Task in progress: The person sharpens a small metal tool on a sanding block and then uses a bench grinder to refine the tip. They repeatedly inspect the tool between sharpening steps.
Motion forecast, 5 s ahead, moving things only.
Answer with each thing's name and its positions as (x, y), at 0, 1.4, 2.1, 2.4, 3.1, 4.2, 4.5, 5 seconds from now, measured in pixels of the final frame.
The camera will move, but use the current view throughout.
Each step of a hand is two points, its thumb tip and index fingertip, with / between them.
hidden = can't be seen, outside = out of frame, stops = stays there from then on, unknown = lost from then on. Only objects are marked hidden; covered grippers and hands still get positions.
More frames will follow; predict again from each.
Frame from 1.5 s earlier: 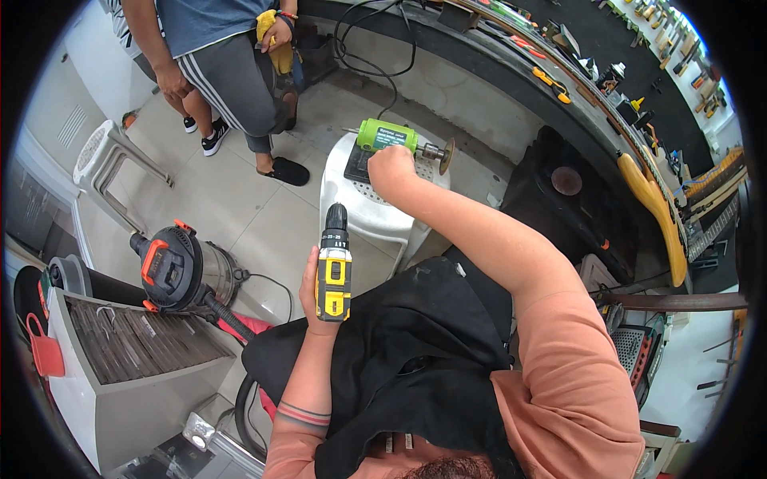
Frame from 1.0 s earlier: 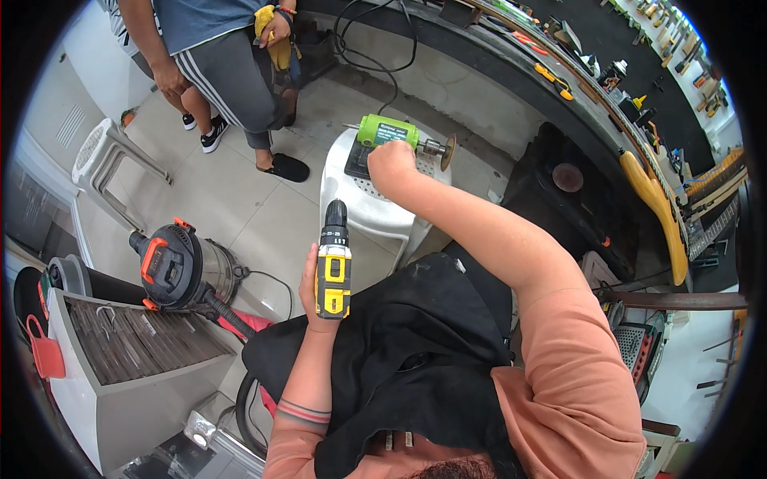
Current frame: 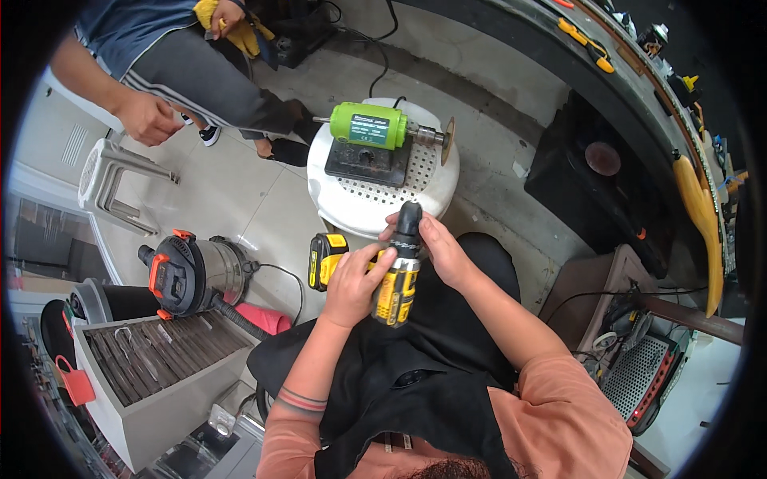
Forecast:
yellow and black cordless drill: (398, 271) (421, 241) stops
left hand: (381, 273)/(393, 247) (401, 243)/(432, 221) stops
right hand: (417, 219)/(394, 222) (419, 195)/(405, 191) stops

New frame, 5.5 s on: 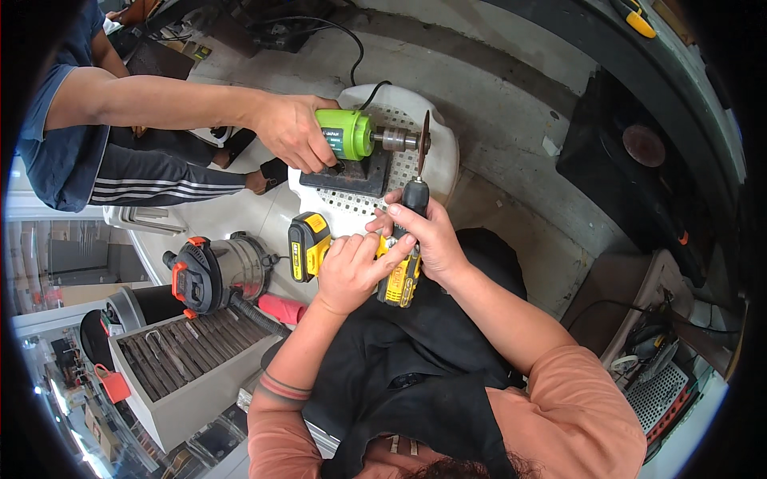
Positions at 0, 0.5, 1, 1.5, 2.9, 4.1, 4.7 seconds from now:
yellow and black cordless drill: (403, 256) (402, 259) (386, 287) (402, 264) (403, 254) stops
left hand: (391, 255)/(416, 234) (387, 259)/(414, 245) (387, 294)/(380, 281) (378, 266)/(412, 248) (370, 258)/(414, 230) (375, 253)/(419, 228) (369, 256)/(414, 227)
right hand: (395, 206)/(386, 201) (391, 218)/(386, 213) (362, 305)/(373, 297) (391, 218)/(391, 224) (396, 198)/(392, 205) stops

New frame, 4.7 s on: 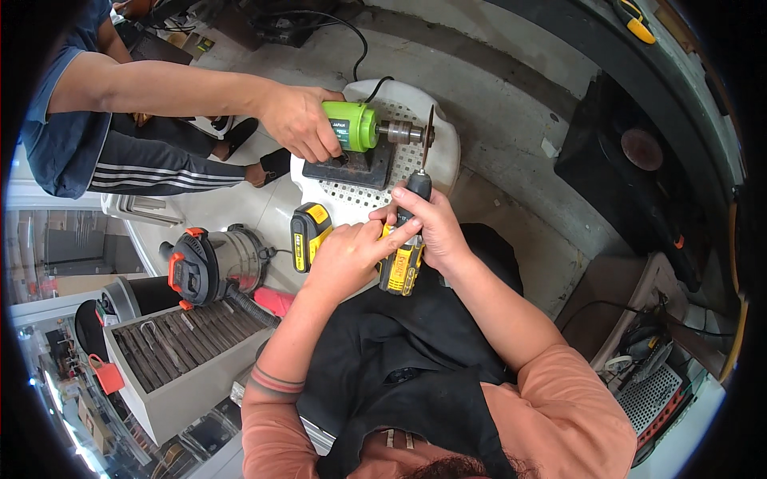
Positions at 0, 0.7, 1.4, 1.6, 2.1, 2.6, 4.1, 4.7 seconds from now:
yellow and black cordless drill: (404, 245) (405, 245) (405, 244) (405, 243) (405, 244) (404, 244) (404, 243) (366, 295)
left hand: (369, 249)/(415, 220) (368, 248)/(415, 219) (369, 247)/(416, 220) (370, 247)/(416, 220) (370, 248)/(416, 220) (368, 248)/(413, 218) (369, 247)/(415, 220) (359, 284)/(348, 267)
right hand: (398, 187)/(393, 195) (400, 186)/(393, 196) (399, 188)/(393, 194) (399, 188)/(393, 194) (399, 188)/(394, 196) (401, 185)/(396, 203) (400, 186)/(394, 197) (338, 317)/(346, 299)

